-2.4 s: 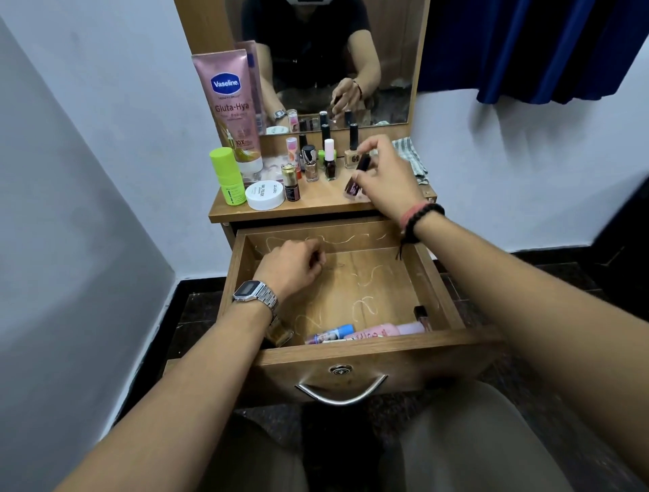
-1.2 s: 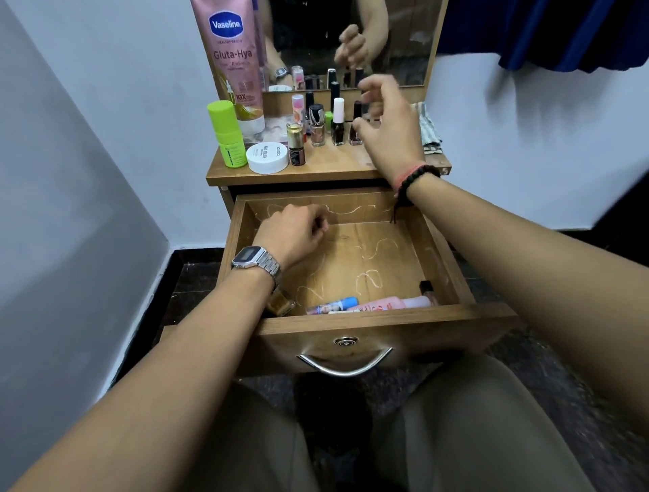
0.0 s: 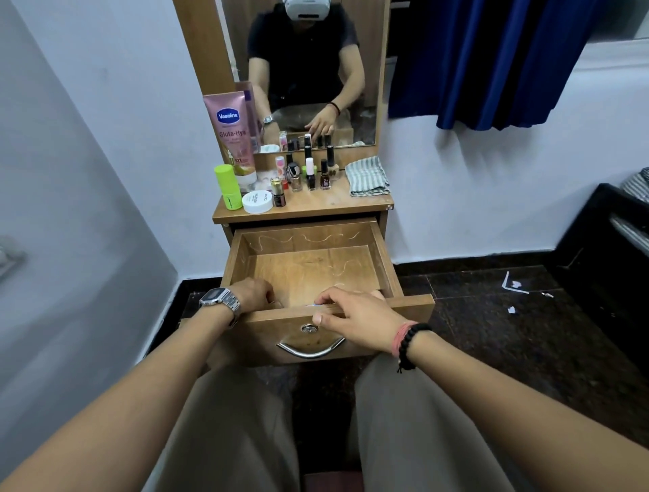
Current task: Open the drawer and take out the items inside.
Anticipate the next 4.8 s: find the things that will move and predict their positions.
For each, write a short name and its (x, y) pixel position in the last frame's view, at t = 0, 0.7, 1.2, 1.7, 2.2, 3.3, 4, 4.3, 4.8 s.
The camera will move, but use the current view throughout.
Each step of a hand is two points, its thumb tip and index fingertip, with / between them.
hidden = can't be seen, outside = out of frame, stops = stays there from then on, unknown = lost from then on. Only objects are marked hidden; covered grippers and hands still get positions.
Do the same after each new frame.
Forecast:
amber nail polish bottle with black cap: hidden (295, 233) (296, 182) (290, 187) stops
peach lipstick with black end: (380, 295) (380, 295) (380, 295) (380, 295) hidden (358, 270) (344, 178) (335, 170) (335, 176)
left hand: (274, 302)/(271, 300) (289, 232)/(288, 224) (300, 175)/(296, 164) (294, 178)/(286, 166) (354, 279)/(359, 280) (348, 270)/(350, 262) (337, 271)/(341, 259) (333, 305)/(339, 291) (330, 301)/(335, 294)
right hand: (312, 312)/(315, 301) (315, 318)/(318, 302) (312, 320)/(318, 301) (312, 318)/(317, 302) (358, 281)/(353, 288) (374, 272)/(378, 249) (348, 165)/(349, 154) (340, 159)/(337, 145) (337, 165)/(340, 147)

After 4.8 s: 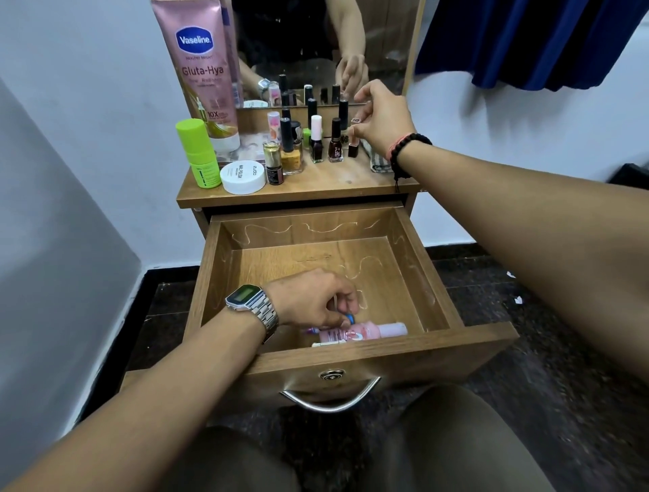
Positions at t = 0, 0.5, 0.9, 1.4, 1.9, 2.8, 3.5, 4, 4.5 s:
lip balm with blue cap: (340, 321) (337, 321) (344, 246) (339, 221) (367, 131) (367, 144) stops
pink bottle with white cap: (362, 332) (362, 332) (362, 332) (362, 332) (362, 332) (362, 332) (362, 332) (355, 322) (344, 316)
left hand: (352, 320)/(356, 309) (338, 321)/(352, 307) (346, 257)/(350, 232) (331, 222)/(319, 214) (325, 236)/(325, 230) (338, 245)/(332, 246) (348, 331)/(363, 320) (272, 335)/(291, 333) (273, 340)/(278, 343)
right hand: (355, 127)/(359, 101) (383, 119)/(391, 89) (351, 269)/(340, 236) (352, 231)/(350, 224) (372, 123)/(383, 93) (356, 128)/(382, 87) (389, 298)/(390, 290) (380, 321)/(380, 309) (370, 320)/(378, 317)

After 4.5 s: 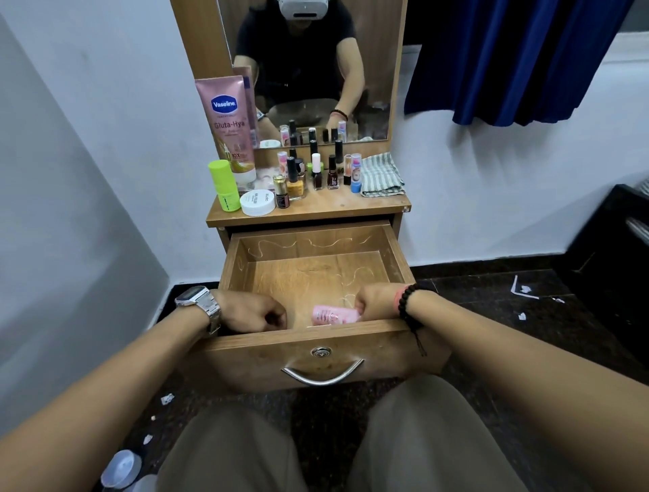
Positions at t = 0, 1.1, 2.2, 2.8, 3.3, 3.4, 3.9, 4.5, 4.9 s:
lip balm with yellow cap: hidden (320, 183) (307, 191) (305, 186) stops
pink bottle with white cap: (338, 315) (348, 290) (345, 294) (358, 274) (368, 265) (364, 244) (327, 172) stops
left hand: (278, 332)/(282, 336) (314, 185)/(315, 174) (309, 175)/(315, 165) (338, 290)/(342, 272) (359, 292)/(349, 275) (354, 286)/(346, 263) (349, 287)/(345, 259) (351, 289)/(349, 264) (351, 292)/(348, 269)
right hand: (358, 318)/(366, 316) (359, 299)/(364, 285) (365, 298)/(360, 284) (365, 281)/(373, 262) (368, 262)/(372, 243) (363, 236)/(369, 218) (317, 159)/(331, 139) (314, 155)/(330, 136) (330, 118)/(347, 110)

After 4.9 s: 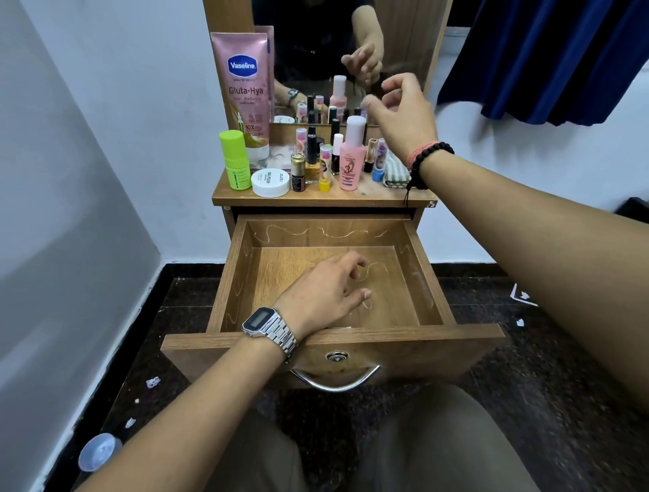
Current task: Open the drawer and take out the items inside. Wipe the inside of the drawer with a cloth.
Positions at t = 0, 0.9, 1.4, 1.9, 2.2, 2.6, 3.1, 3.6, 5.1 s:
green and white striped cloth: (396, 171) (404, 164) (426, 172) (452, 196) (425, 247) (352, 306) (383, 329) (364, 360) (379, 261)
left hand: (372, 290)/(369, 264) (372, 295)/(371, 275) (371, 294)/(371, 282) (365, 288)/(369, 283) (374, 285)/(375, 277) (350, 304)/(370, 312) (341, 323)/(375, 326) (339, 343)/(344, 320) (222, 300)/(227, 300)
right hand: (366, 92)/(384, 85) (407, 167)/(425, 169) (433, 177)/(443, 177) (460, 202)/(476, 199) (441, 262)/(447, 232) (365, 376)/(386, 328) (430, 313)/(397, 296) (419, 282)/(348, 313) (379, 253)/(356, 241)

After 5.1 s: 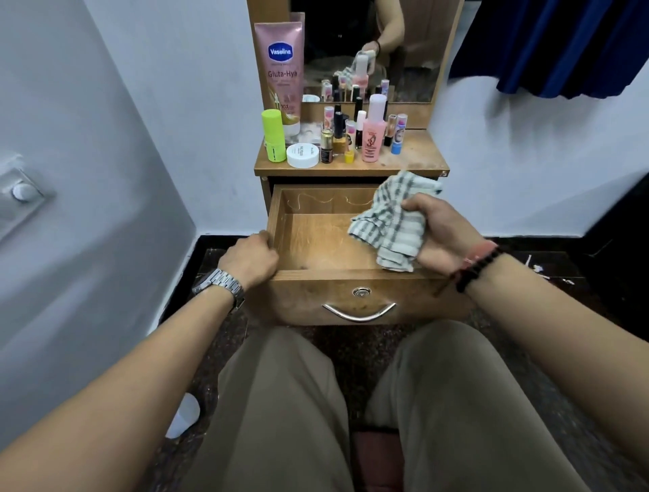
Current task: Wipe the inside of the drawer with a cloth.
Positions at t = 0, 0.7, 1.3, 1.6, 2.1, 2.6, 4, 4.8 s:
green and white striped cloth: (396, 218) (285, 217) (278, 230) (282, 229) (288, 243) (290, 248) (310, 254) (332, 234)
left hand: (268, 250)/(270, 251) (268, 249)/(267, 244) (272, 248)/(269, 236) (273, 250)/(269, 238) stops
right hand: (396, 208)/(378, 201) (282, 209)/(285, 207) (270, 233)/(270, 231) (261, 216)/(260, 228) (277, 233)/(275, 251) (263, 240)/(267, 259) (327, 272)/(330, 272) (339, 232)/(338, 224)

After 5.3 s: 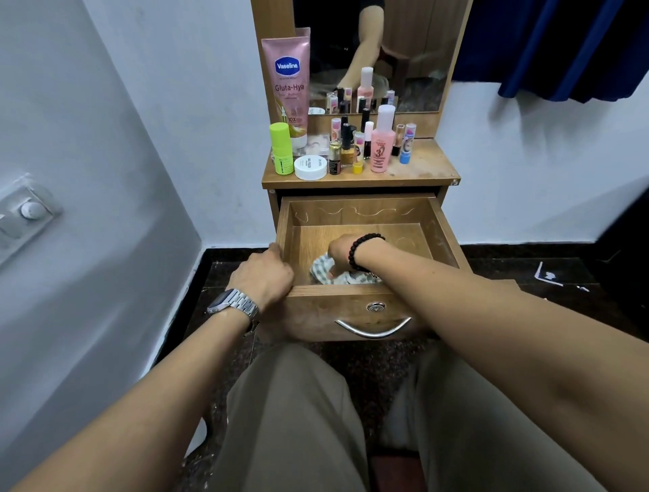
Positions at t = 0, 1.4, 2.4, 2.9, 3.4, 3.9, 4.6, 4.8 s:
green and white striped cloth: (337, 272) (393, 241) (405, 263) (412, 278) (446, 271) (431, 260) (444, 265) (432, 263)
left hand: (280, 264)/(278, 256) (336, 265)/(333, 274) (322, 264)/(324, 234) (330, 263)/(333, 242) (332, 263)/(337, 244) (333, 264)/(338, 251) (335, 266)/(340, 263) (335, 265)/(338, 263)
right hand: (333, 273)/(345, 259) (400, 224)/(399, 222) unknown

